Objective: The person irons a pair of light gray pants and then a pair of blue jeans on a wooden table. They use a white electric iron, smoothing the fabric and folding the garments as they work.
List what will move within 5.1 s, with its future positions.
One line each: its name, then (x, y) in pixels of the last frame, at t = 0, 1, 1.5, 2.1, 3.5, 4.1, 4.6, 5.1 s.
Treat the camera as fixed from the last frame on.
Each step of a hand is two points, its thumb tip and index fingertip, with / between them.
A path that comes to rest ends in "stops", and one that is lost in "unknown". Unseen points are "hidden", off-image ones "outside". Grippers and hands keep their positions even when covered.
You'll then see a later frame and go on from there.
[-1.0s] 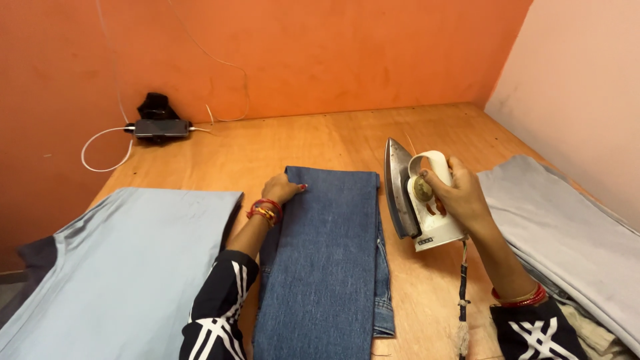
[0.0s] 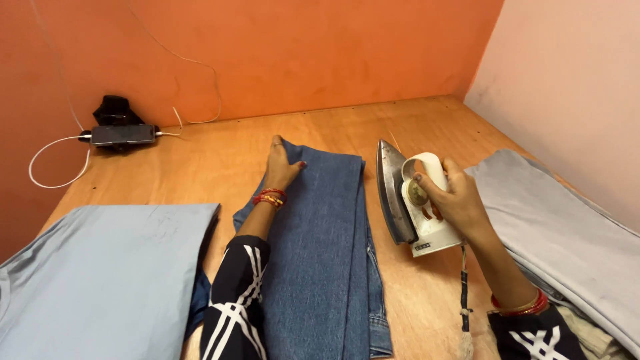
white electric iron: (415, 200) (424, 202) (425, 203) (427, 204) (411, 220) (359, 240) (326, 187) (325, 175)
left hand: (303, 162)/(283, 136) (357, 175)/(350, 167) (358, 165)/(355, 161) (364, 190)/(363, 185) (321, 332)/(324, 320) outside/(347, 335) outside/(350, 331) outside/(348, 332)
right hand: (416, 175)/(424, 173) (425, 172)/(435, 175) (424, 174)/(433, 174) (424, 176)/(433, 176) (409, 187)/(419, 192) (343, 208)/(352, 204) (309, 159)/(320, 160) (311, 145)/(319, 147)

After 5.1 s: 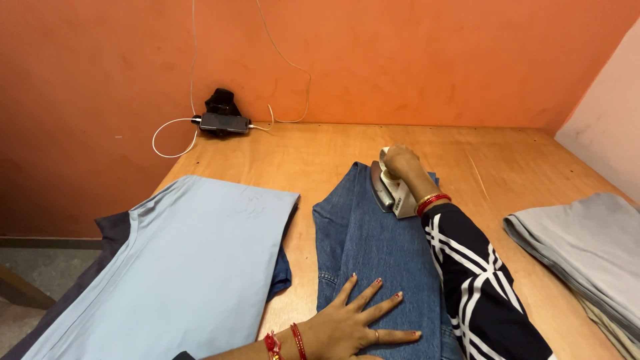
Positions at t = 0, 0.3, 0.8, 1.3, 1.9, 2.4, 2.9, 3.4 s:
white electric iron: (394, 186) (405, 191) (424, 201) (447, 229) (427, 200) (422, 192) (387, 192) (386, 181)
left hand: outside/(416, 337) outside/(415, 336) outside/(414, 332) outside/(410, 330) outside/(410, 333) (375, 353)/(385, 286) (376, 338)/(375, 268) (376, 334)/(376, 265)
right hand: (385, 155)/(392, 158) (403, 167)/(404, 165) (422, 177)/(427, 180) (431, 200)/(443, 213) (424, 176)/(424, 174) (412, 166)/(417, 170) (378, 166)/(384, 173) (378, 156)/(383, 161)

